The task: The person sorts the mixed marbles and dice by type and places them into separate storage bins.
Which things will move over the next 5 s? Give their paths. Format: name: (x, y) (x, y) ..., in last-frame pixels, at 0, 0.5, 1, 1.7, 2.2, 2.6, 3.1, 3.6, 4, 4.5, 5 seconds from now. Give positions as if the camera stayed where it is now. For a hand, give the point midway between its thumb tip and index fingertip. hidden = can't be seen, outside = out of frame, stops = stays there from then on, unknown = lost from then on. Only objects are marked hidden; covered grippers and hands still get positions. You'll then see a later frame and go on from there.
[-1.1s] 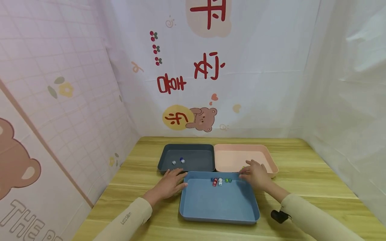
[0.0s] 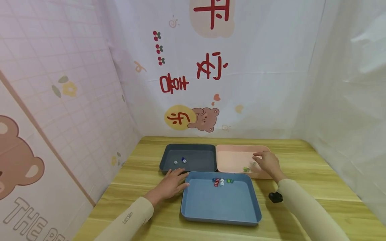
green glass marble: (232, 181) (232, 181) (232, 181) (230, 181) (228, 174) (244, 158) (244, 165) hidden hidden hidden hidden
yellow-green glass marble: (228, 181) (228, 181) (228, 181) (228, 181) (228, 181) (228, 181) (228, 181) (228, 181) (228, 181) (226, 180) (232, 160)
right hand: (254, 157) (245, 162) (234, 179) (232, 185) (230, 175) (244, 159) (244, 156) (230, 174) (228, 183) (228, 183) (235, 163)

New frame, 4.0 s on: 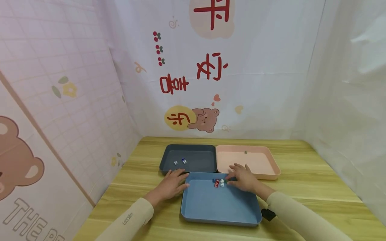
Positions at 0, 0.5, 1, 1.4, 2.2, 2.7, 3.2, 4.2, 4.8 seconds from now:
yellow-green glass marble: (226, 181) (227, 181) (233, 161) (249, 155) (258, 153) stops
blue glass marble: (213, 181) (213, 181) (213, 181) (213, 181) (213, 181) (213, 181) (213, 180) (204, 180) (201, 180)
right hand: (228, 184) (228, 183) (235, 163) (250, 154) (235, 156) (217, 176) (214, 184) (208, 183) (202, 182)

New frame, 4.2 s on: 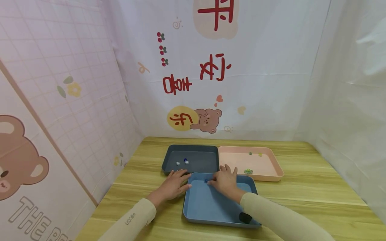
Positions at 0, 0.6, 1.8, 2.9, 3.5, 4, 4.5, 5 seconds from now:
blue glass marble: (206, 181) (203, 181) (224, 158) (246, 171) stops
right hand: (211, 184) (205, 183) (225, 161) (258, 160) (254, 174) (253, 179) stops

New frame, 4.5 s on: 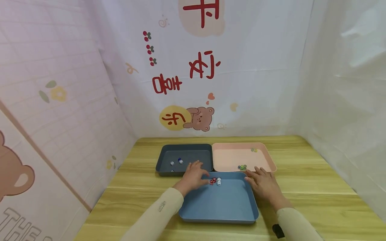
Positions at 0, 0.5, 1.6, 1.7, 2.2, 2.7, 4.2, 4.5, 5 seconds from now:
red die: (211, 182) hidden (211, 177) (209, 173) (175, 156) (175, 163) stops
left hand: (209, 182) (214, 181) (211, 180) (208, 176) (176, 159) (180, 156) (216, 180) (216, 184) (215, 184)

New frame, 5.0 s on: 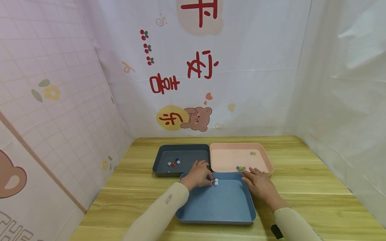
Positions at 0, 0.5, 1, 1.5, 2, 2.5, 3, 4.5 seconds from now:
red die: (212, 181) (199, 163) (170, 155) (170, 161) stops
white die: (217, 180) (217, 180) (217, 180) (217, 180) (217, 180) (217, 180) (214, 181) (181, 156)
left hand: (212, 185) (199, 167) (170, 157) (179, 150) (208, 173) (215, 185) (215, 187) (184, 148)

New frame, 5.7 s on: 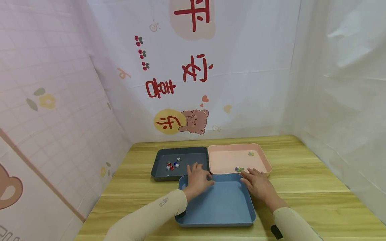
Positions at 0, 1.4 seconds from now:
white die: (212, 180) (200, 160)
left hand: (214, 183) (202, 164)

